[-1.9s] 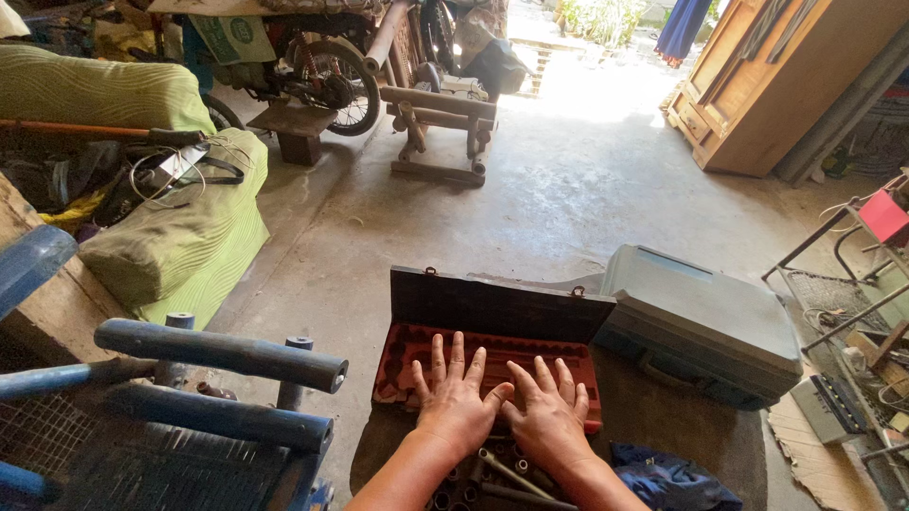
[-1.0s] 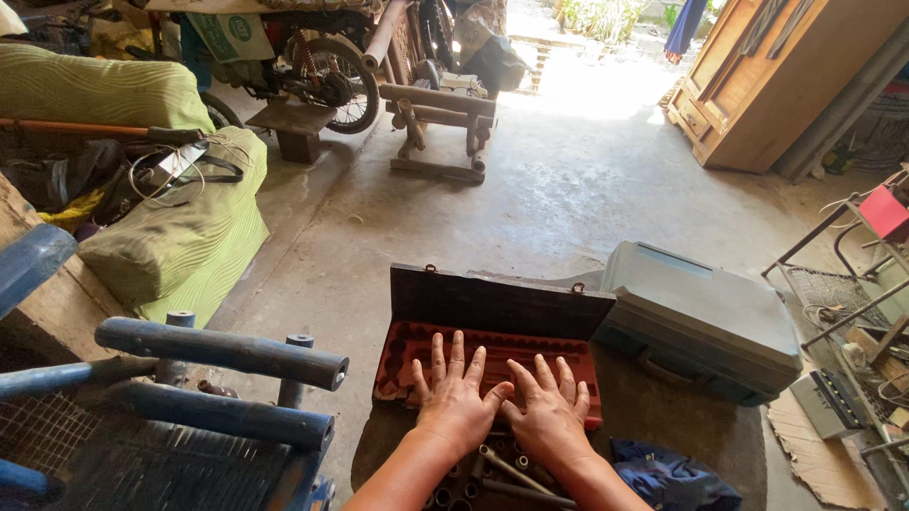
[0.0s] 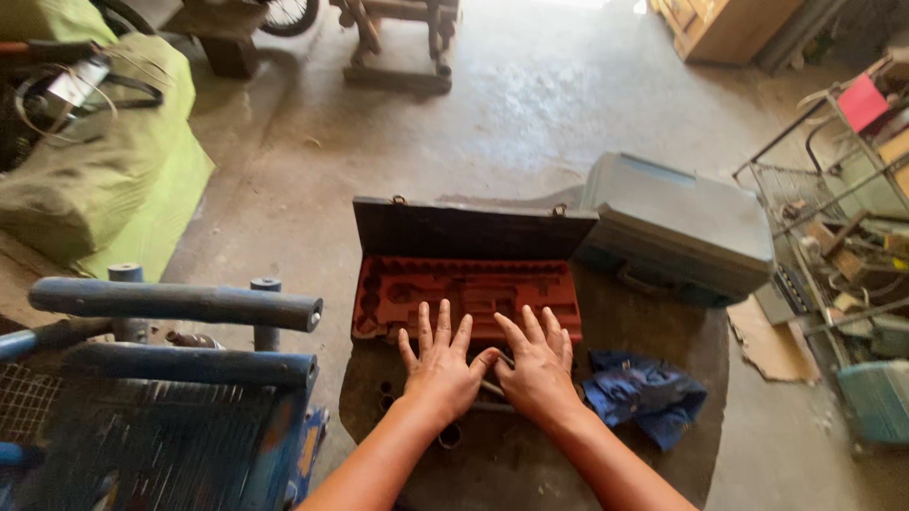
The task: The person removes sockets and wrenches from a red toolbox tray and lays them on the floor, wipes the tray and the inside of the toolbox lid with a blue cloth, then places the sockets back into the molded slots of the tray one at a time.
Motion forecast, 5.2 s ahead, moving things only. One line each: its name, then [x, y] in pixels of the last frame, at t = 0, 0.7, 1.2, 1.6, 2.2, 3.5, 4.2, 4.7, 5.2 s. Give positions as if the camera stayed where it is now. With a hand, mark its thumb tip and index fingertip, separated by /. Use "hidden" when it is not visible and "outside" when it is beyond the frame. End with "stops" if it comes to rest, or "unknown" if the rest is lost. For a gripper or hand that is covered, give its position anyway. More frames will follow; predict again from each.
blue cloth: [643, 395] [643, 395] [674, 403] [624, 380] [560, 325] stops
left hand: [496, 350]/[465, 312] [498, 316]/[475, 287] [496, 318]/[475, 292] [492, 300]/[470, 282] [472, 299]/[451, 289] [504, 339]/[525, 349] [530, 352]/[549, 363] [513, 365]/[513, 361] [472, 329]/[476, 327]
right hand: [494, 359]/[501, 313] [503, 334]/[517, 311] [620, 382]/[644, 362] [649, 270]/[657, 276] [557, 295]/[580, 303] [546, 321]/[534, 322] [541, 363]/[531, 342] [519, 346]/[509, 323] [556, 316]/[551, 313]

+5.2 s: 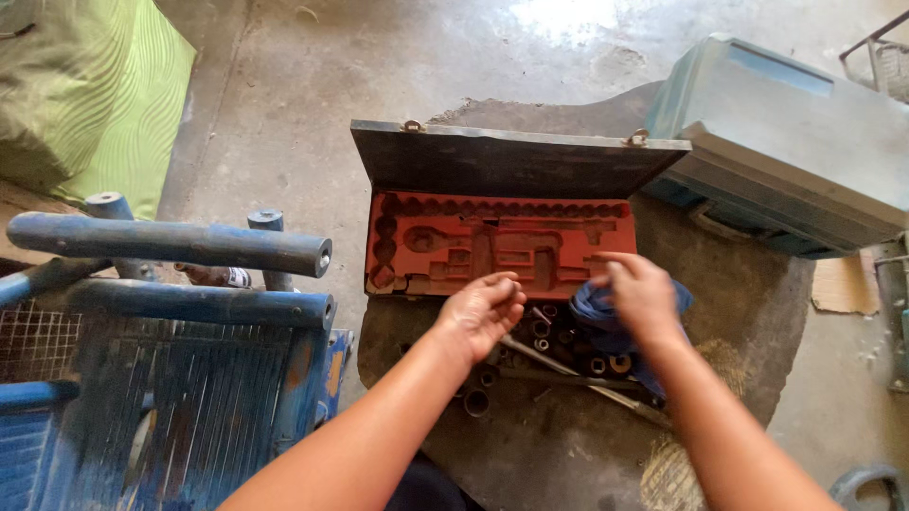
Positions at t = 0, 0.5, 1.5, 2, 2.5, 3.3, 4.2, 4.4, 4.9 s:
small metal bits: hidden hidden hidden [467, 246] [425, 263] [399, 262] [408, 259] [413, 259] [416, 256]
left hand: [510, 283]/[514, 279] [456, 231]/[467, 235] [459, 238]/[470, 237] [459, 238]/[465, 239] [420, 246]/[427, 246] [391, 244]/[399, 247] [400, 247]/[412, 245] stops
right hand: [610, 266]/[602, 258] [614, 217]/[639, 210] [624, 219]/[640, 215] [469, 234]/[472, 239] [471, 219]/[472, 218] [468, 222]/[465, 215] [478, 228]/[477, 228] [477, 225]/[478, 228] [468, 222]/[471, 225]

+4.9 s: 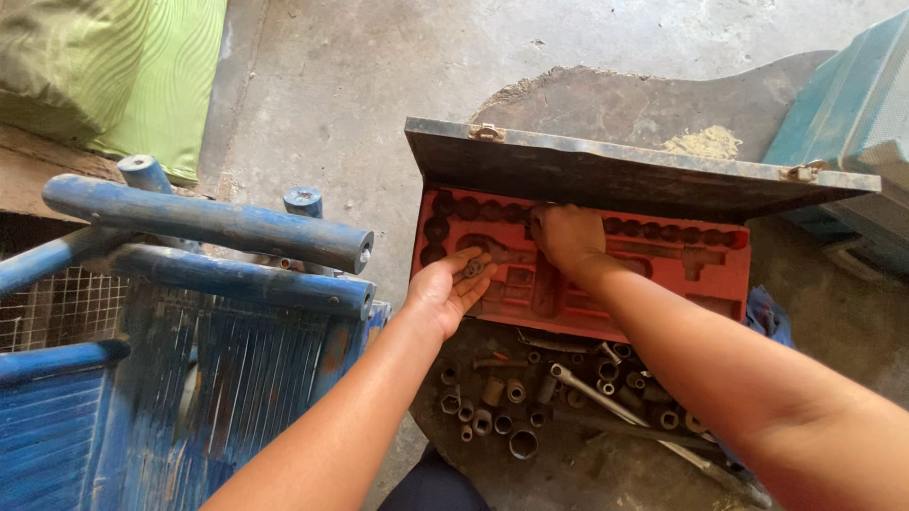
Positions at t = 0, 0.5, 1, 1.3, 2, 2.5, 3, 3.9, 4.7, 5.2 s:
blue cloth: [764, 321] [764, 321] [764, 321] [764, 321] [738, 370] outside [833, 495] [810, 429] stops
small metal bits: [473, 267] [475, 268] [477, 263] [506, 288] [578, 349] [637, 376] hidden hidden hidden hidden
left hand: [461, 256]/[476, 252] [462, 254]/[478, 250] [465, 253]/[481, 247] [479, 247]/[492, 249] [581, 325]/[598, 332] [658, 364]/[666, 341] [742, 408]/[750, 414] [690, 319]/[727, 352] [583, 312]/[583, 317] [503, 282]/[502, 293]
right hand: [536, 222]/[538, 223] [541, 231]/[523, 221] [534, 226]/[537, 221] [484, 264]/[488, 253] [742, 363]/[763, 352] outside [864, 476]/[880, 460] [736, 401]/[737, 382] [726, 338]/[727, 331] [731, 304]/[748, 299]

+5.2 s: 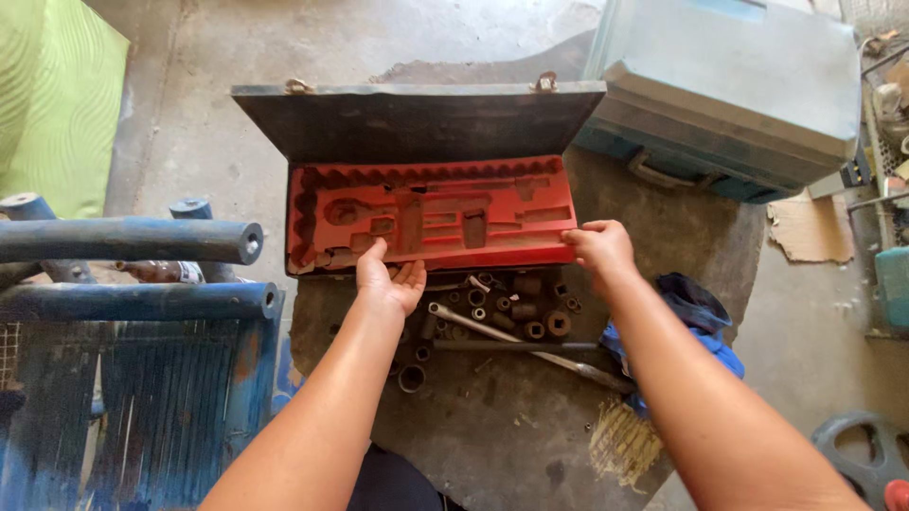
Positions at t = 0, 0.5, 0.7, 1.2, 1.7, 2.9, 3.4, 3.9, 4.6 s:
red molded plastic tray: [432, 216] [450, 224] [459, 240] [391, 190] outside outside outside outside outside
left hand: [380, 239]/[392, 261] [405, 253]/[410, 258] [409, 267]/[411, 267] [341, 241]/[336, 241] [178, 68]/[198, 82] [175, 99]/[198, 108] [178, 86]/[201, 96] [192, 77]/[213, 87] [190, 56]/[226, 94]
right hand: [564, 233]/[580, 229] [607, 257]/[604, 246] [620, 292]/[614, 264] [577, 235]/[549, 211] outside outside outside outside outside

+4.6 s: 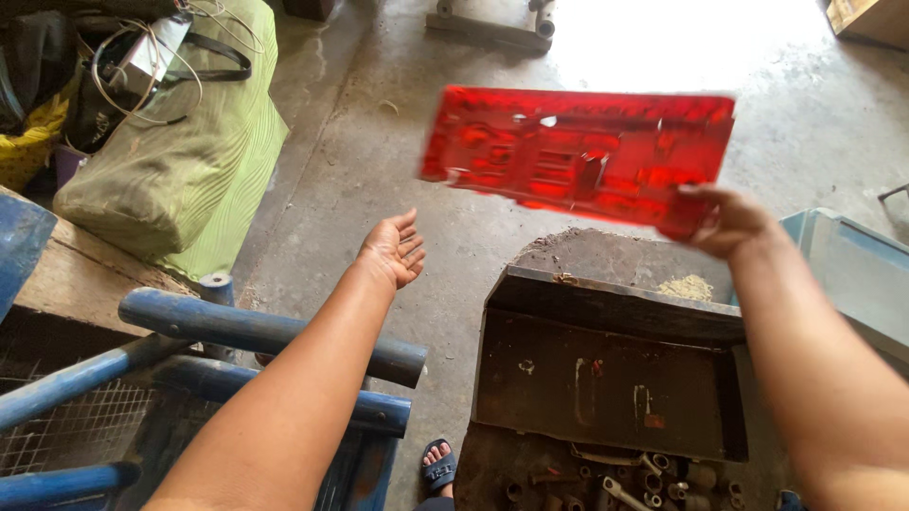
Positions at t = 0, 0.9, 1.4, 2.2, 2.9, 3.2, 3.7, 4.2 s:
red molded plastic tray: [575, 156] [553, 185] [655, 259] [647, 415] [651, 427] [651, 425] [654, 426] [669, 418]
blue cloth: [790, 502] [790, 502] [790, 502] [790, 502] [788, 505] [774, 467] [775, 478] [796, 462]
left hand: [411, 206]/[414, 228] [380, 153]/[402, 168] [479, 239]/[495, 233] [547, 332]/[559, 345] [572, 375]/[568, 356] [567, 384]/[555, 345] [585, 381]/[573, 339] [597, 370]/[581, 332]
right hand: [679, 185]/[676, 181] [711, 228]/[690, 223] [823, 304]/[790, 291] [732, 405]/[719, 401] [808, 460]/[817, 461] [765, 390]/[772, 384] [650, 397]/[646, 384] [748, 412]/[738, 405]

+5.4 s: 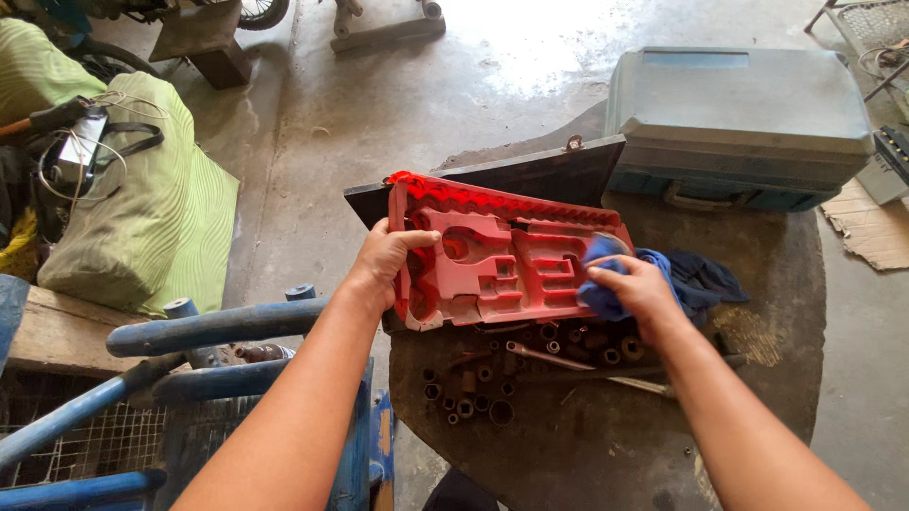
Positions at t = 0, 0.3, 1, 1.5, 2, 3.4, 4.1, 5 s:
red molded plastic tray: [511, 258] [513, 259] [512, 263] [521, 261] [515, 267] [510, 272] stops
blue cloth: [656, 281] [652, 286] [684, 283] [677, 288] [687, 282] [674, 292] [598, 242] [678, 279]
left hand: [436, 233]/[421, 219] [435, 237]/[421, 220] [427, 240]/[417, 226] [431, 242]/[421, 228] [429, 243]/[418, 230] [421, 260]/[413, 247] stops
right hand: [593, 272]/[590, 270] [577, 299]/[572, 282] [664, 324]/[675, 307] [618, 312]/[615, 305] [637, 277]/[636, 271] [650, 237]/[671, 241] [478, 240]/[478, 229] [637, 236]/[644, 225]

